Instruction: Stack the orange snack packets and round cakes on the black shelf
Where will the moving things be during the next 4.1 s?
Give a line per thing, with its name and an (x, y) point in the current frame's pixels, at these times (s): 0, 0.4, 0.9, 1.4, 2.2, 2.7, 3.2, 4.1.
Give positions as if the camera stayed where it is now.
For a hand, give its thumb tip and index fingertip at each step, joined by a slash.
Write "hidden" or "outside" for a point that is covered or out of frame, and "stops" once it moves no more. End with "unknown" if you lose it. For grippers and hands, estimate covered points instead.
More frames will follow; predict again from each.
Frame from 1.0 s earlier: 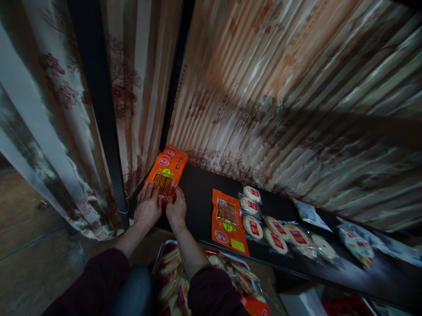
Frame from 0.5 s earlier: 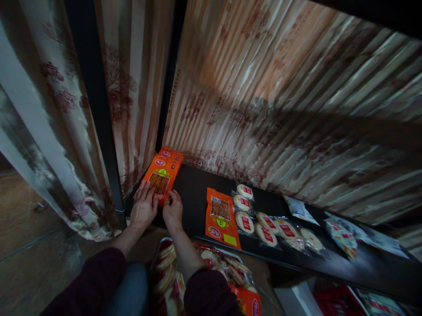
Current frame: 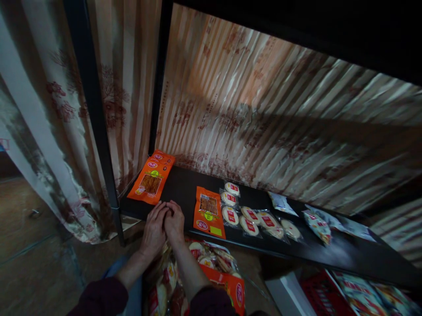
orange snack packet: (222, 288) (222, 288) (222, 288) (222, 288) (220, 307) (219, 310) outside (233, 284)
left hand: (163, 220)/(168, 209) (185, 251)/(190, 232) outside/(216, 282) outside/(214, 290) outside/(216, 288) (207, 291)/(210, 289) (208, 293)/(210, 301) (216, 285)/(209, 281)
right hand: (170, 212)/(164, 205) (191, 237)/(184, 226) (227, 291)/(217, 274) outside/(225, 303) outside/(230, 306) outside/(229, 305) unknown

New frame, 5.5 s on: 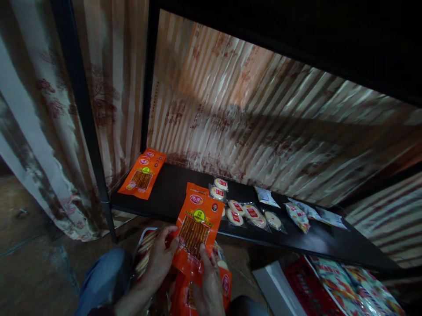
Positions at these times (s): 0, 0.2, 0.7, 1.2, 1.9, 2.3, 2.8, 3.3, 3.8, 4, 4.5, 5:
orange snack packet: (195, 233) (192, 231) (183, 224) (172, 220) (164, 214) (165, 205) (159, 204) (139, 204) (135, 202) (138, 198) (144, 197) (142, 192)
left hand: (180, 237)/(178, 230) (178, 233)/(175, 227) (169, 220)/(167, 217) (160, 216)/(159, 222) (152, 211)/(152, 214) (152, 213)/(153, 203) (150, 212)/(156, 204) (131, 210)/(141, 204) unknown
right hand: (201, 245)/(203, 242) (199, 242)/(202, 240) (190, 233)/(190, 233) (180, 228)/(180, 228) (171, 218)/(173, 220) (169, 212)/(172, 214) (158, 215)/(163, 211) (148, 216)/(150, 207) (138, 218)/(146, 206) (131, 219)/(143, 202) (143, 209)/(143, 209) (144, 198)/(143, 200)

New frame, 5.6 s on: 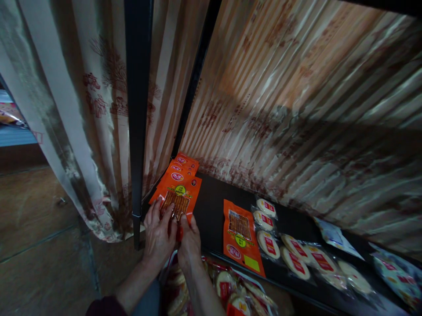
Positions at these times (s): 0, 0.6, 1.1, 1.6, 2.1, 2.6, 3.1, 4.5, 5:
orange snack packet: (177, 203) (176, 194) (175, 192) (174, 191) (175, 192) (176, 192) (175, 193) (175, 197) (172, 199)
left hand: (172, 219)/(174, 205) (171, 206)/(172, 195) (170, 205)/(170, 195) (168, 203)/(167, 193) (168, 201)/(164, 189) (168, 201)/(165, 191) (167, 201)/(166, 191) (168, 205)/(170, 194) (209, 253)/(214, 235)
right hand: (183, 214)/(183, 211) (181, 204)/(179, 203) (183, 202)/(180, 200) (184, 203)/(184, 201) (184, 204)/(185, 201) (183, 205)/(187, 197) (184, 206)/(186, 201) (185, 209)/(191, 200) (214, 239)/(205, 227)

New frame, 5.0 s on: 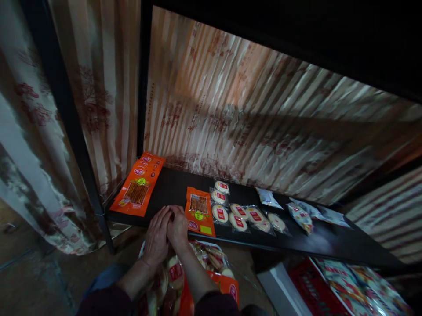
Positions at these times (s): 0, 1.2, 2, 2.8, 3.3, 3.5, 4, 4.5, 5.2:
orange snack packet: (211, 293) (213, 308) (203, 307) (203, 282) (199, 265) (195, 257) (191, 256) (187, 250) (177, 251)
left hand: (167, 227)/(171, 212) (197, 294)/(204, 275) (181, 280)/(182, 283) (184, 276)/(180, 279) (182, 264)/(178, 269) (179, 261)/(175, 264) (175, 260)/(171, 240) (173, 254)/(176, 238) (176, 254)/(180, 240)
right hand: (172, 216)/(165, 209) outside/(217, 306) unknown

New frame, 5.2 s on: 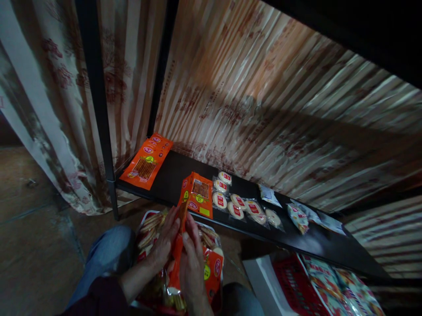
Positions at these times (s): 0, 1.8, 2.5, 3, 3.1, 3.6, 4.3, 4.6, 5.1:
orange snack packet: (181, 219) (170, 210) (178, 207) (172, 202) (171, 200) (160, 192) (150, 177) (147, 174) (144, 170)
right hand: (186, 233)/(188, 216) (177, 226)/(179, 213) (173, 226)/(179, 209) (174, 228)/(175, 219) (175, 221)/(177, 213) (170, 204)/(170, 201) (157, 185)/(153, 185) (154, 180)/(151, 180) (153, 177)/(150, 176)

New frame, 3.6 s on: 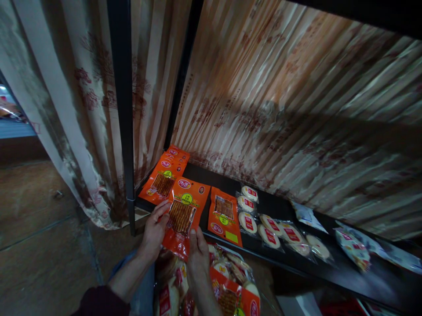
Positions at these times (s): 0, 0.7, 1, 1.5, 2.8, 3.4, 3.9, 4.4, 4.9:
orange snack packet: (182, 216) (170, 197) (166, 193) (163, 187) (163, 186) stops
left hand: (170, 213)/(172, 206) (158, 198)/(161, 189) (155, 192)/(159, 185) (154, 186)/(159, 179) (159, 192)/(160, 179) (158, 190)/(160, 179) (161, 194)/(162, 178) (159, 190)/(162, 179) (164, 190)/(165, 179)
right hand: (195, 231)/(192, 225) (178, 207)/(173, 206) (175, 200)/(170, 200) (172, 196)/(169, 194) (173, 195)/(173, 192) (172, 196)/(177, 189) (172, 196)/(176, 189) (173, 192)/(174, 181) (170, 176)/(172, 170)

